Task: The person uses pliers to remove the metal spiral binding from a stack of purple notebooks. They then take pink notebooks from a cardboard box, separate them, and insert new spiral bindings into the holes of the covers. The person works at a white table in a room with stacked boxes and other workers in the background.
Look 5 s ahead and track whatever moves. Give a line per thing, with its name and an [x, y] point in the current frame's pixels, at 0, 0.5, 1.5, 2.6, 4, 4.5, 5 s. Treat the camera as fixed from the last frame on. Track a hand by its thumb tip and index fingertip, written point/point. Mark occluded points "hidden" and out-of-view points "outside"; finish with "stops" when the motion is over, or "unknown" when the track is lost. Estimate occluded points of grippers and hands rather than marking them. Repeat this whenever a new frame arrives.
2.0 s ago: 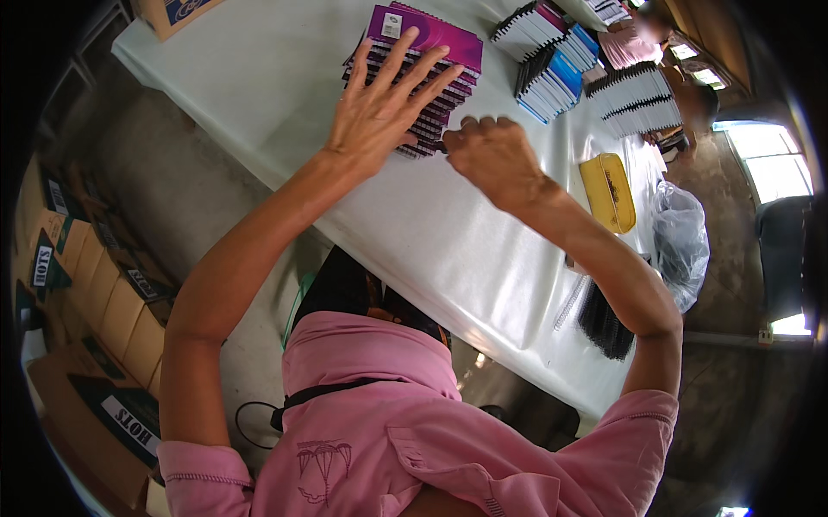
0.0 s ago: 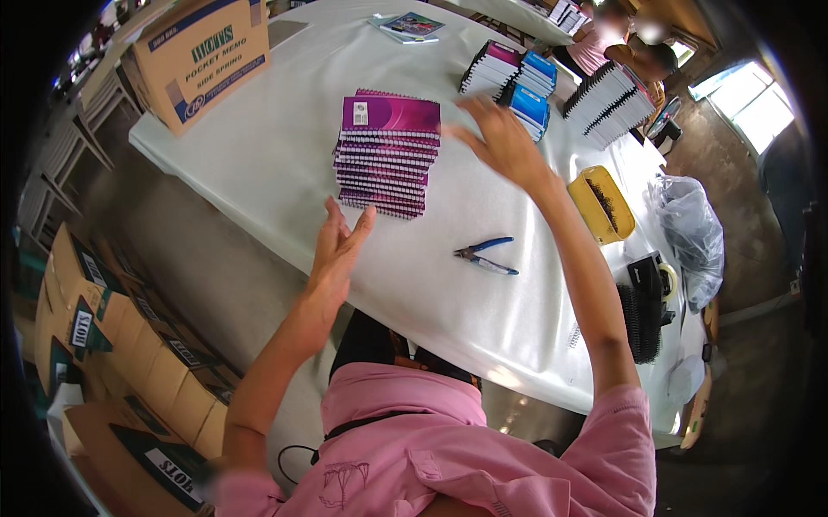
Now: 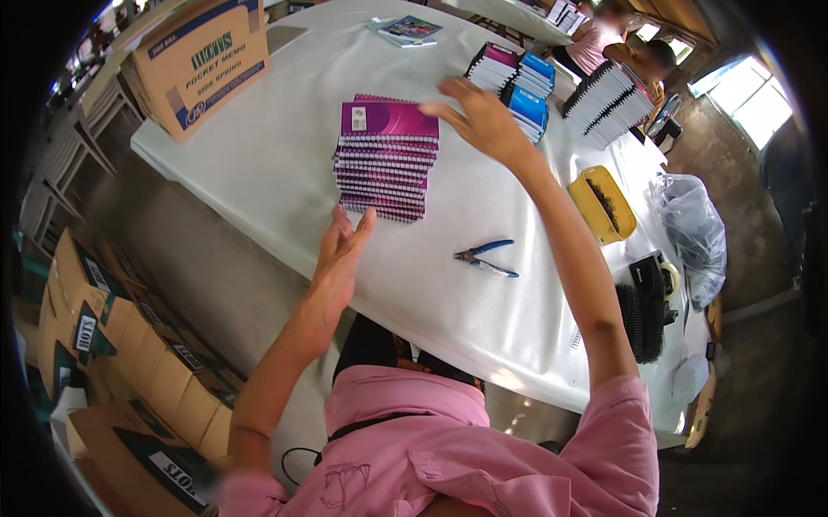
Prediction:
small stack of purple spiral notebooks: [389, 124] [408, 136] [435, 137] [519, 218] [531, 154] [513, 43] [503, 55]
stack of purple spiral notebooks: [384, 181] [398, 187] [401, 175] [400, 158] stops
left hand: [370, 208]/[342, 208] [390, 154]/[369, 166] [397, 150]/[367, 121] [514, 238]/[507, 168] [530, 162]/[495, 109] [513, 37]/[509, 30] [488, 34]/[468, 28]
right hand: [424, 114]/[443, 90] [390, 98]/[413, 123] [437, 123]/[436, 134] [510, 231]/[516, 205] [530, 167]/[529, 155] [517, 43]/[523, 54] [514, 59]/[521, 55]

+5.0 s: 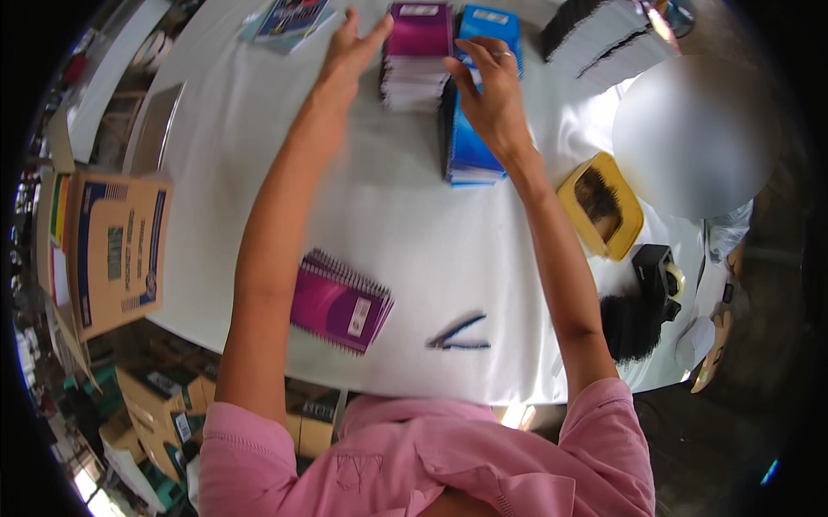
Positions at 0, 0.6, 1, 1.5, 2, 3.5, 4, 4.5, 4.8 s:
stack of purple spiral notebooks: [340, 304] [340, 273] [392, 144] [416, 144] [406, 138] stops
stack of pink unbound notebooks: hidden hidden hidden hidden hidden [54, 265] [79, 247] [67, 256] [58, 252]
left hand: [388, 23]/[356, 14] [338, 283]/[332, 261] [393, 138]/[390, 128] [421, 142]/[410, 110] [369, 156]/[392, 169] [57, 283]/[45, 274] unknown
right hand: [441, 68]/[453, 49] [359, 277]/[372, 242] [407, 169]/[422, 158] [502, 138]/[526, 123] [488, 210]/[462, 209] [66, 263]/[70, 257] [86, 255]/[90, 249] [98, 263]/[99, 260] [74, 250]/[76, 242]

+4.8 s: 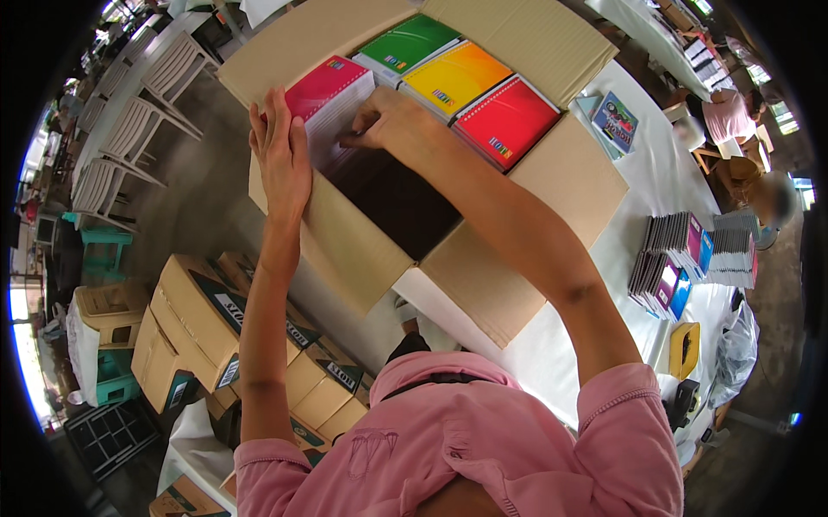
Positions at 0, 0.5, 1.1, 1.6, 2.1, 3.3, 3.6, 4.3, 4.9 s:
left hand: [299, 119]/[279, 89] [304, 119]/[297, 91] [312, 125]/[309, 99] [309, 127]/[305, 99] [311, 122]/[298, 90] [312, 124]/[308, 96] [310, 129]/[305, 97] [311, 125]/[304, 89] [314, 126]/[298, 89]
right hand: [352, 119]/[358, 113] [368, 152]/[354, 144] [371, 141]/[372, 127] [363, 124]/[371, 103] [365, 146]/[361, 131] [362, 145]/[373, 135] [360, 143]/[373, 135] [366, 138]/[376, 136] [374, 139]/[375, 135]

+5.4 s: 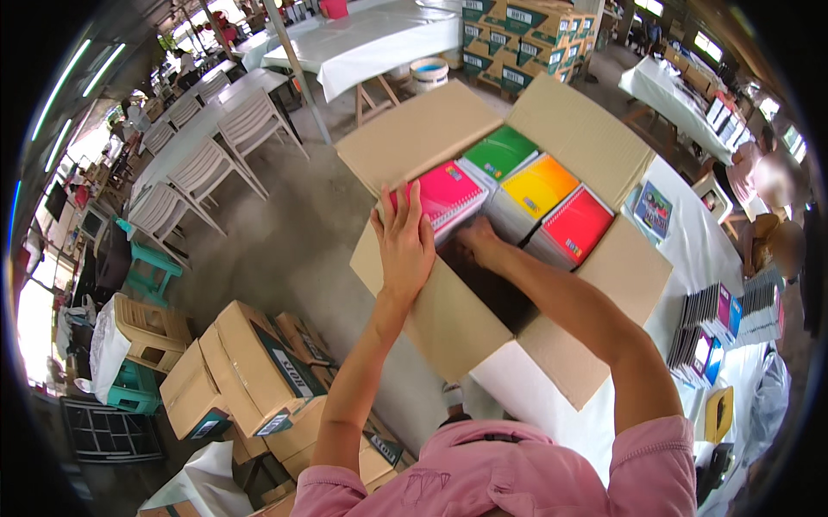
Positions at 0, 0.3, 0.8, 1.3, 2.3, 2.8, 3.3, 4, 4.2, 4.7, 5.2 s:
stack of pink unbound notebooks: [442, 195] [434, 195] [434, 194] [434, 193] [431, 199] [430, 195] [423, 188] [420, 196] [414, 197] [547, 206] [671, 413]
right hand: [454, 233]/[456, 235] [458, 223]/[457, 224] [459, 231]/[455, 229] [457, 227]/[446, 225] [440, 235]/[437, 230] [452, 208]/[437, 218] [465, 176]/[426, 188] [420, 185]/[428, 205] [428, 187]/[433, 203] [588, 200]/[541, 191] [679, 414]/[669, 404]

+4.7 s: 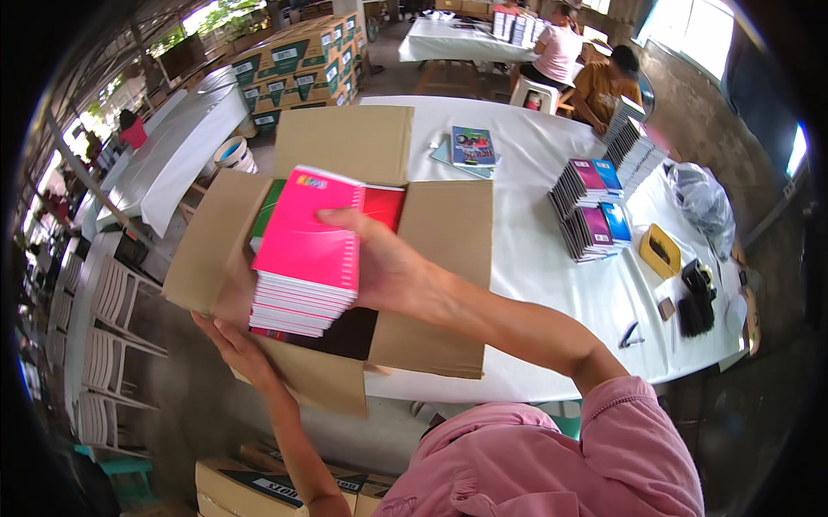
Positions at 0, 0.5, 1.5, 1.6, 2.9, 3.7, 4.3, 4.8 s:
stack of pink unbound notebooks: [310, 239] [598, 301] [606, 303] stops
left hand: [216, 323]/[194, 315] [219, 312]/[193, 301] [232, 318]/[206, 308] [233, 317]/[207, 306] [228, 310]/[209, 287] stops
right hand: [325, 214]/[301, 229] [613, 294]/[597, 292] [427, 275]/[412, 280] [379, 277]/[376, 284] [273, 295]/[291, 297] [265, 289]/[274, 292] [272, 298]/[286, 303] [272, 291]/[279, 295]

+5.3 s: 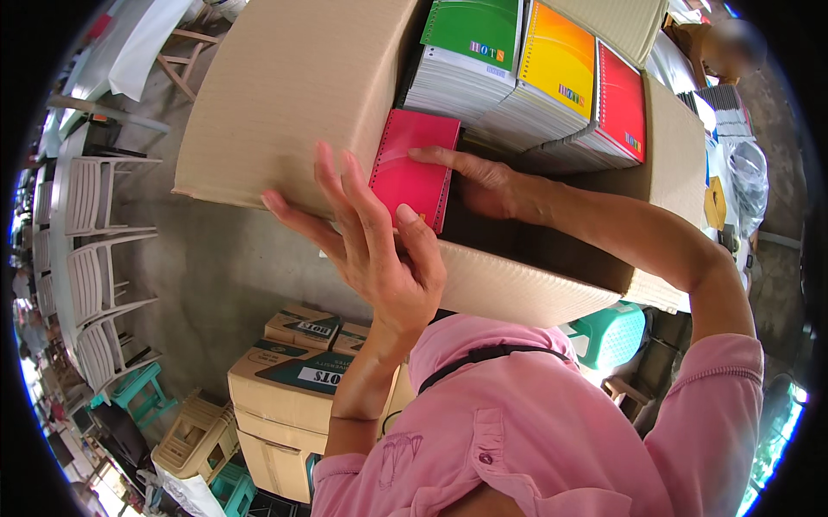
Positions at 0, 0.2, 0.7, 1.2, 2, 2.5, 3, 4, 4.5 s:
stack of pink unbound notebooks: [414, 169] [414, 169] [409, 169] [448, 160] [733, 248] [641, 213] [688, 236] hidden hidden
stack of pink unbound notebooks: hidden hidden hidden hidden [462, 188] [462, 188] [462, 188] [405, 182] [447, 179]
left hand: [398, 204]/[351, 150] [397, 203]/[351, 149] [393, 204]/[351, 151] [375, 210]/[313, 168] [364, 207]/[284, 174] [324, 208]/[261, 170] [341, 210]/[273, 176] [390, 220]/[338, 167] [389, 223]/[323, 179]
right hand: [417, 152]/[401, 155] [418, 149]/[400, 151] [415, 151]/[400, 149] [471, 141]/[436, 131] [754, 259]/[742, 236] [671, 222]/[650, 220] [745, 266]/[737, 249] [403, 170]/[401, 173] [437, 162]/[431, 164]

